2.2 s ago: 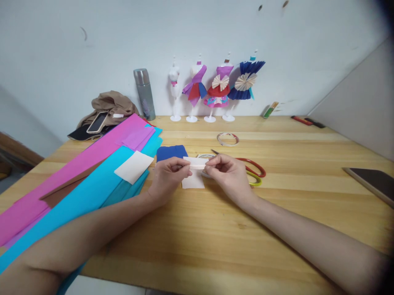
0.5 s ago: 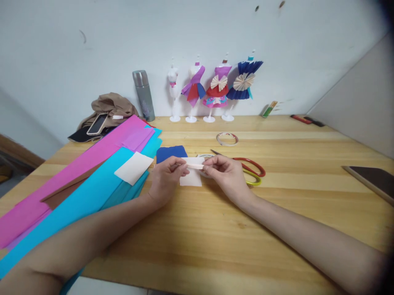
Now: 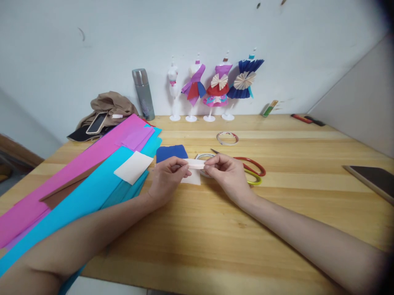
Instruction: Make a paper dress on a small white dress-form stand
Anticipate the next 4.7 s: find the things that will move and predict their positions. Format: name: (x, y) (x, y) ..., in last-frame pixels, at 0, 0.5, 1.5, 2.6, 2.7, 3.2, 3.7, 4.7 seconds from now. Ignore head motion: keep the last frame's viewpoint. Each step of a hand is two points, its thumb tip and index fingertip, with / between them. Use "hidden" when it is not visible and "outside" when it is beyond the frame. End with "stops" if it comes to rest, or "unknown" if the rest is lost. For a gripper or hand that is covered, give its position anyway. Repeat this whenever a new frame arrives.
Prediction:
left hand: (188, 165)/(188, 168) (185, 164)/(190, 162) (184, 166)/(187, 169) (186, 168)/(190, 168) (186, 167)/(191, 167) (184, 165)/(191, 165) (184, 164)/(189, 169) (197, 173)/(195, 173)
right hand: (202, 166)/(206, 166) (202, 167)/(199, 162) (201, 168)/(202, 168) (203, 167)/(200, 165) (203, 167)/(199, 164) (204, 166)/(199, 165) (203, 167)/(200, 167) (203, 171)/(201, 177)

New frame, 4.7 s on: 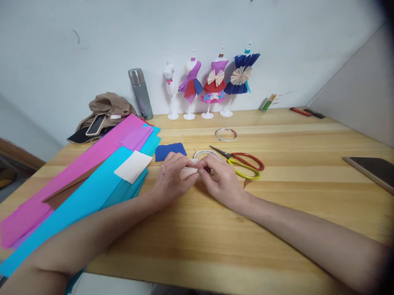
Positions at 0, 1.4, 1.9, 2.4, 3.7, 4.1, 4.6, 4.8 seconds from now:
small cream crepe paper piece: (191, 169) (200, 153) (199, 142) (203, 103) (211, 97) (211, 96) (211, 97) (211, 100)
left hand: (195, 170)/(193, 170) (178, 158)/(180, 155) (192, 165)/(183, 132) (212, 107)/(199, 96) (209, 107)/(203, 106) (208, 106)/(202, 106) (208, 103)/(202, 108) (204, 105)/(201, 109)
right hand: (201, 167)/(199, 174) (212, 151)/(210, 154) (215, 140)/(211, 146) (225, 95)/(219, 99) (227, 94)/(221, 97) (226, 95)/(221, 98) (223, 97)/(218, 95) (218, 102)/(214, 91)

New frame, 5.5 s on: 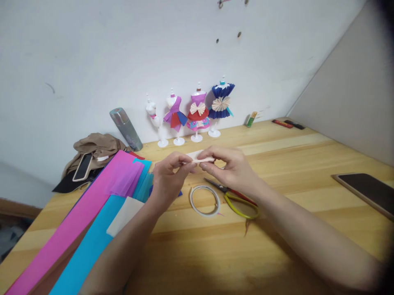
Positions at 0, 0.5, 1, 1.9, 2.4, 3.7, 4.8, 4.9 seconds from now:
small cream crepe paper piece: (197, 157) (197, 159) (194, 157) (195, 159) (193, 152) stops
left hand: (195, 163)/(192, 167) (194, 163)/(193, 167) (196, 164)/(190, 156) (196, 161)/(191, 161) (187, 156)/(184, 154) (188, 159)/(187, 158) stops
right hand: (200, 162)/(198, 165) (200, 163)/(200, 164) (204, 157)/(202, 162) (201, 157)/(203, 157) (200, 156)/(205, 156) (205, 154)/(202, 157) (201, 156)/(203, 157) (201, 156)/(204, 156)

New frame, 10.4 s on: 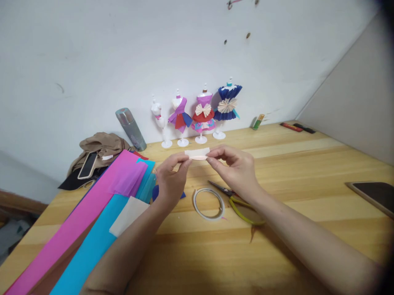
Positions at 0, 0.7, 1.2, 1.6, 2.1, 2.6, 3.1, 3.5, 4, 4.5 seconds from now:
small cream crepe paper piece: (198, 154) (198, 156) (197, 156) (198, 156) (197, 156) (197, 157) (197, 158) (198, 161) (200, 166) (200, 164)
left hand: (187, 158)/(191, 160) (189, 159)/(194, 158) (188, 158)/(193, 157) (188, 159)/(193, 158) (188, 158)/(191, 160) (188, 159)/(193, 159) (185, 158)/(190, 161) (202, 168)/(203, 151) (200, 167)/(200, 174) (195, 164)/(195, 175)
right hand: (207, 157)/(207, 159) (208, 156)/(202, 157) (209, 155)/(200, 157) (208, 156)/(202, 158) (209, 155)/(203, 158) (208, 156)/(202, 159) (208, 156)/(205, 160) (209, 159)/(206, 165) (205, 161)/(202, 168) (204, 165)/(199, 158)

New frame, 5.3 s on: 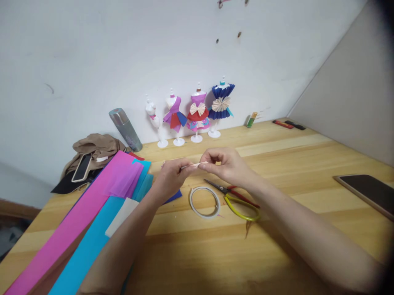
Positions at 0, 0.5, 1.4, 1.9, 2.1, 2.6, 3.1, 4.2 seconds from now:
small cream crepe paper piece: (196, 165) (194, 161) (195, 166) (201, 169) (199, 174) (178, 217) (187, 231) (194, 237)
scissors with red and yellow handles: (233, 198) (233, 198) (233, 198) (233, 198) (233, 198) (236, 192) (226, 257) (228, 261)
left hand: (194, 165)/(188, 177) (188, 163)/(187, 172) (194, 166)/(195, 172) (197, 170)/(198, 171) (197, 175)/(196, 178) (185, 212)/(183, 214) (191, 231)/(193, 233) (198, 243)/(200, 241)
right hand: (197, 164)/(206, 169) (199, 159)/(204, 164) (198, 159)/(204, 168) (210, 173)/(215, 179) (221, 182)/(228, 189) (231, 189)/(224, 182) (218, 266)/(216, 240) (218, 267)/(213, 237)

